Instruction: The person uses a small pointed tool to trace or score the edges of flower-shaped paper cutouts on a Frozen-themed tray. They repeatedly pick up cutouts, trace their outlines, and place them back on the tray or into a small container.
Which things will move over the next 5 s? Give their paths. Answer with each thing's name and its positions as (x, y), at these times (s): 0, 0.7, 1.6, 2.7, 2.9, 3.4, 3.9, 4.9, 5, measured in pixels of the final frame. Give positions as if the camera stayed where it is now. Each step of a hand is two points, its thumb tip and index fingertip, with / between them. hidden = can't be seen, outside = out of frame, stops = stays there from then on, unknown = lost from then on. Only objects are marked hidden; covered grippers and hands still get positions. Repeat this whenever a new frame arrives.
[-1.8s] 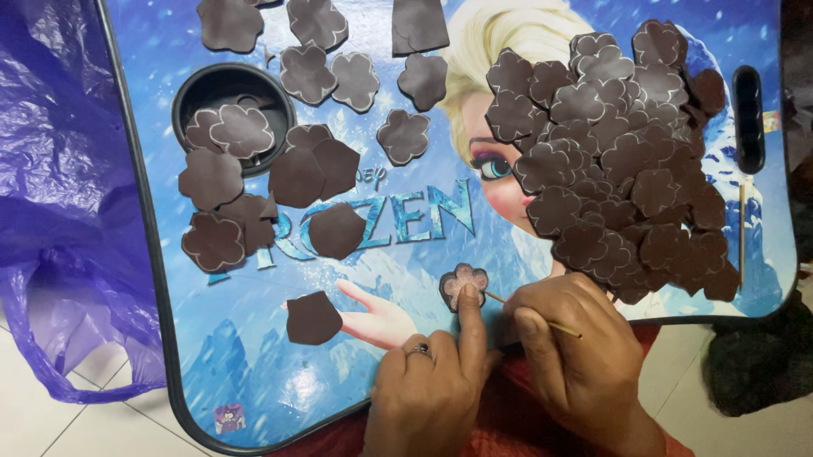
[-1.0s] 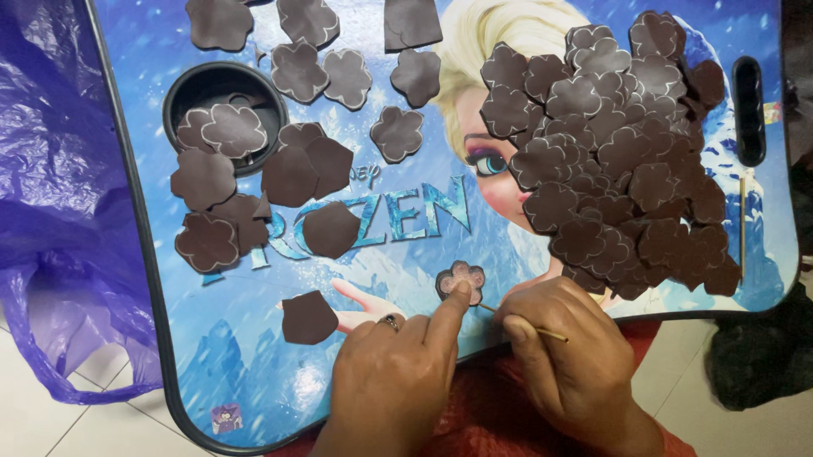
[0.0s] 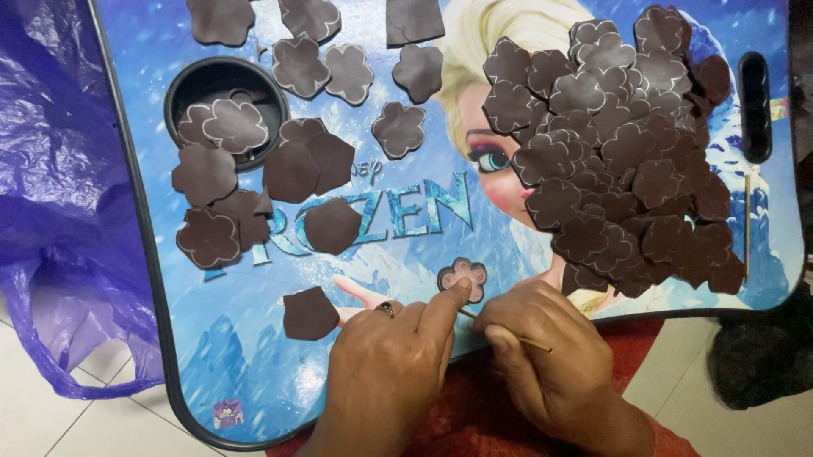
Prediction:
thin gold tracing tool: (506, 330) (510, 330) (536, 307) (514, 295) (502, 290) (507, 282) (510, 317) (629, 384) (642, 384)
pale pink flower template: (465, 279) (467, 279) (466, 279) (464, 274) (463, 272) (469, 285) (486, 311) (602, 329) (612, 328)
brown flower cutout: (455, 281) (454, 280) (456, 282) (457, 278) (457, 277) (455, 278) (461, 304) (465, 290) (484, 263)
left hand: (446, 320)/(458, 285) (447, 317)/(459, 285) (437, 324)/(463, 282) (434, 321)/(457, 281) (432, 323)/(455, 279) (448, 320)/(455, 284) (462, 316)/(449, 294) (510, 299)/(502, 287) (537, 275)/(527, 265)
right hand: (487, 323)/(487, 321) (494, 324)/(493, 321) (523, 296)/(520, 300) (503, 289)/(497, 282) (490, 280)/(488, 276) (497, 290)/(495, 258) (499, 325)/(517, 304) (591, 339)/(632, 349) (604, 336)/(643, 348)

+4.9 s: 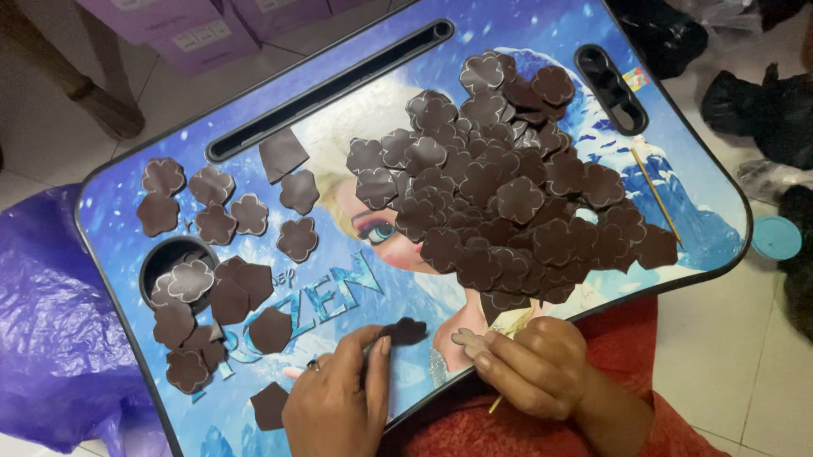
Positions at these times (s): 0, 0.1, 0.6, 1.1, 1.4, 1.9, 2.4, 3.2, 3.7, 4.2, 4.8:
thin gold tracing tool: (506, 387) (514, 384) (532, 366) (511, 343) (511, 328) (504, 326) (492, 338) (458, 349) (420, 344) (385, 340) (408, 337)
pale pink flower template: (471, 343) (476, 340) (493, 319) (478, 299) (480, 289) (471, 287) (459, 298) (397, 347) (349, 345) (344, 340) (358, 336)
brown flower cutout: (405, 333) (413, 303) (434, 223) (438, 213) stops
brown rough-edged cutout: (230, 302) (230, 302) (230, 302) (230, 302) (230, 302) (230, 302) (241, 273) (394, 339) (375, 331) stops
left hand: (385, 340)/(376, 332) (397, 314)/(389, 308) (435, 209)/(417, 215) (189, 244)/(178, 248) (181, 283)/(166, 277) (228, 294)/(163, 253) (222, 300)/(211, 291) (371, 379)/(334, 353) (352, 365)/(325, 350) (352, 361)/(326, 339) (360, 355)/(335, 338)
right hand: (477, 353)/(488, 355) (483, 347)/(494, 352) (501, 372)/(513, 325) (486, 314)/(494, 300) (495, 304)/(498, 289) (485, 298)/(489, 289) (466, 303)/(473, 300) (422, 346)/(413, 324) (364, 336)/(362, 319) (353, 338)/(353, 322) (377, 350)/(366, 310)

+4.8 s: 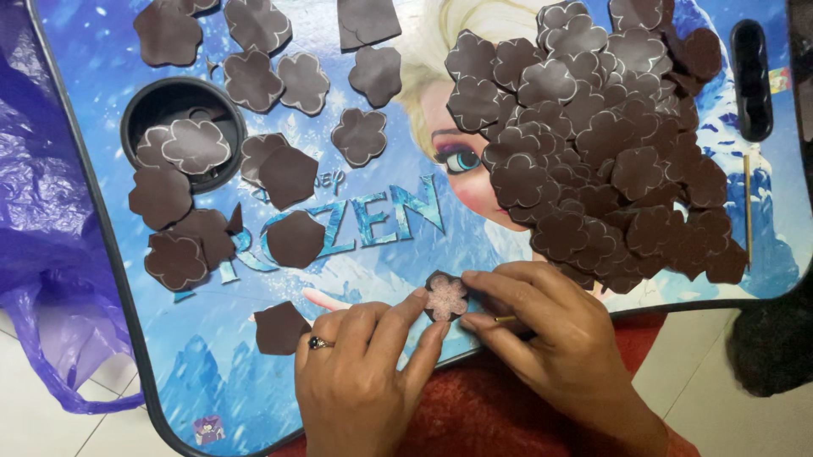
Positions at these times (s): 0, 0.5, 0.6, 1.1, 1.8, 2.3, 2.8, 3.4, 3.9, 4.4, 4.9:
thin gold tracing tool: (518, 317) (513, 314) (511, 313) (504, 315) (503, 315) (503, 312) (519, 313) (547, 327) (555, 366) (553, 390) (567, 389)
pale pink flower template: (446, 298) (446, 299) (446, 298) (443, 296) (442, 296) (442, 296) (447, 298) (484, 331) (512, 368) (508, 379) (499, 359)
brown rough-edged cutout: (445, 292) (444, 292) (444, 291) (442, 291) (442, 294) (442, 291) (447, 292) (486, 273) (515, 299) (512, 332) (447, 304)
left hand: (438, 319)/(417, 294) (441, 323)/(419, 296) (441, 322)/(416, 296) (438, 321)/(416, 297) (422, 319)/(417, 299) (427, 315)/(405, 296) (427, 312)/(415, 299) (457, 320)/(448, 278) (503, 306)/(507, 284) (490, 359)/(498, 363) (461, 343)/(418, 292)
right hand: (467, 320)/(470, 273) (464, 318)/(467, 267) (464, 316)/(467, 268) (475, 313)/(463, 271) (466, 314)/(463, 273) (466, 311)/(462, 270) (470, 311)/(470, 265) (515, 330)/(515, 316) (541, 370)/(540, 362) (540, 390)/(537, 379) (525, 362)/(531, 348)

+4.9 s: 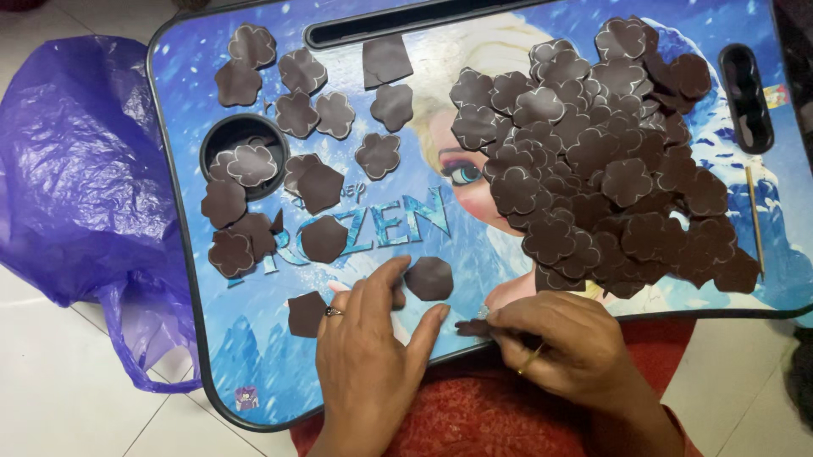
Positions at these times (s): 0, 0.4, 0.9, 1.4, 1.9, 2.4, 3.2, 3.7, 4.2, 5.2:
thin gold tracing tool: (533, 354) (533, 329) (497, 302) (463, 277) (460, 278) (468, 277) (460, 272) (453, 275) (445, 278) (471, 287)
pale pink flower template: (474, 328) (462, 303) (424, 282) (415, 267) (413, 265) (415, 267) (413, 265) (411, 264) (408, 266) (420, 267)
brown rough-edged cutout: (429, 278) (437, 287) (420, 277) (416, 265) (414, 263) (415, 263) (414, 264) (411, 263) (409, 264) (421, 265)
left hand: (441, 313)/(403, 265) (435, 322)/(407, 308) (414, 306)/(394, 269) (413, 292)/(389, 257) (411, 288)/(389, 262) (404, 284)/(389, 260) (400, 288)/(387, 254) (401, 285)/(382, 259) (399, 286)/(382, 260) (409, 282)/(397, 256)
right hand: (499, 333)/(500, 316) (494, 316)/(490, 300) (450, 293)/(445, 276) (440, 277)/(434, 256) (436, 275)/(432, 256) (443, 272)/(435, 253) (435, 268)/(426, 240) (429, 273)/(423, 243) (425, 270)/(419, 246) (440, 285)/(443, 256)

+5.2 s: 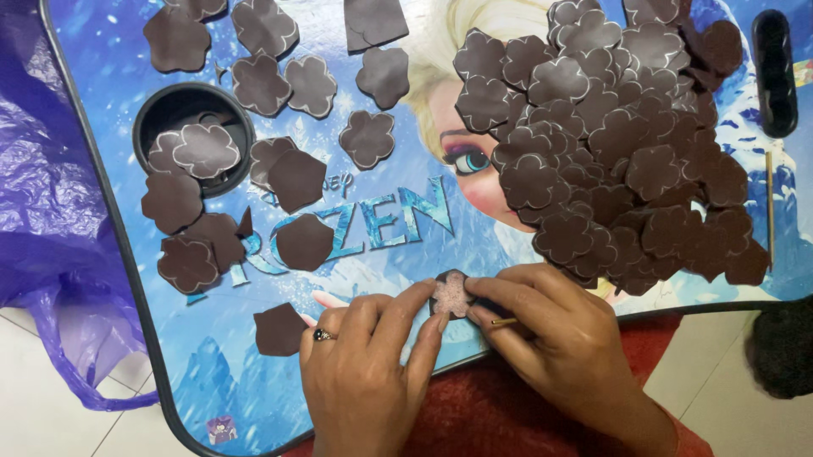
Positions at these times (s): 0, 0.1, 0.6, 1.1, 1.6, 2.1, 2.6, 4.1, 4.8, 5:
thin gold tracing tool: (514, 320) (515, 318) (517, 318) (516, 317) (524, 321) (529, 322) (521, 322) (539, 325) stops
right hand: (475, 316)/(478, 282) (475, 315)/(478, 279) (470, 315)/(475, 281) (472, 312)/(473, 278) (478, 310)/(476, 277) (477, 308)/(481, 266) (475, 307)/(472, 267) (495, 304)/(483, 267) (484, 308)/(480, 272) (483, 308)/(482, 275)

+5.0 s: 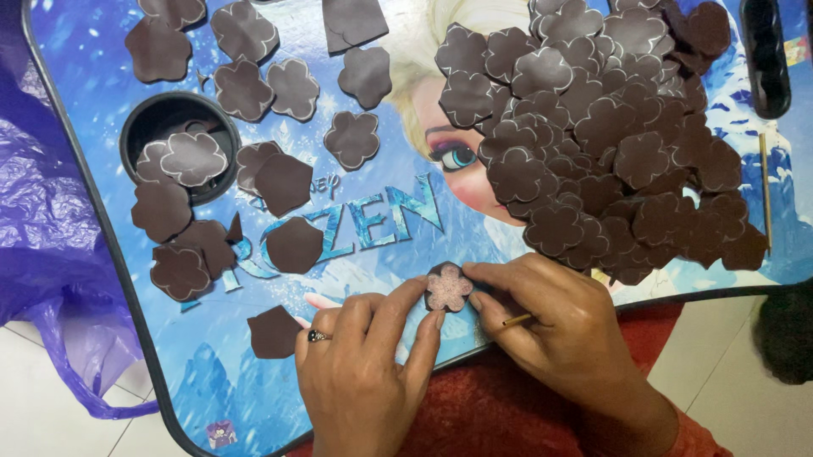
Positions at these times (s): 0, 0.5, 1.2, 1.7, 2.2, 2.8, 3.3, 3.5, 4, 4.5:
thin gold tracing tool: (526, 317) (520, 317) (521, 319) (516, 324) (613, 366) (446, 360) (431, 357) (433, 351) (432, 338) (431, 331)
pale pink flower template: (447, 288) (445, 288) (445, 289) (451, 297) (445, 298) (430, 295) (430, 292) (430, 291) (426, 291) (422, 290)
brown rough-edged cutout: (447, 284) (445, 285) (445, 286) (449, 294) (443, 301) (429, 296) (429, 293) (428, 292) (423, 293) (420, 291)
left hand: (434, 311)/(416, 281) (434, 310)/(416, 281) (435, 315)/(416, 281) (437, 317)/(429, 287) (447, 351)/(443, 305) (433, 361)/(421, 348) (431, 362)/(420, 356) (430, 362)/(417, 356) (426, 354)/(415, 330) (426, 353)/(413, 312)
right hand: (474, 299)/(471, 266) (471, 294)/(469, 265) (472, 298)/(470, 267) (476, 304)/(471, 276) (642, 359)/(568, 323) (434, 360)/(431, 348) (418, 351)/(418, 349) (417, 342)/(416, 340) (414, 331)/(416, 327) (414, 324)/(417, 321)

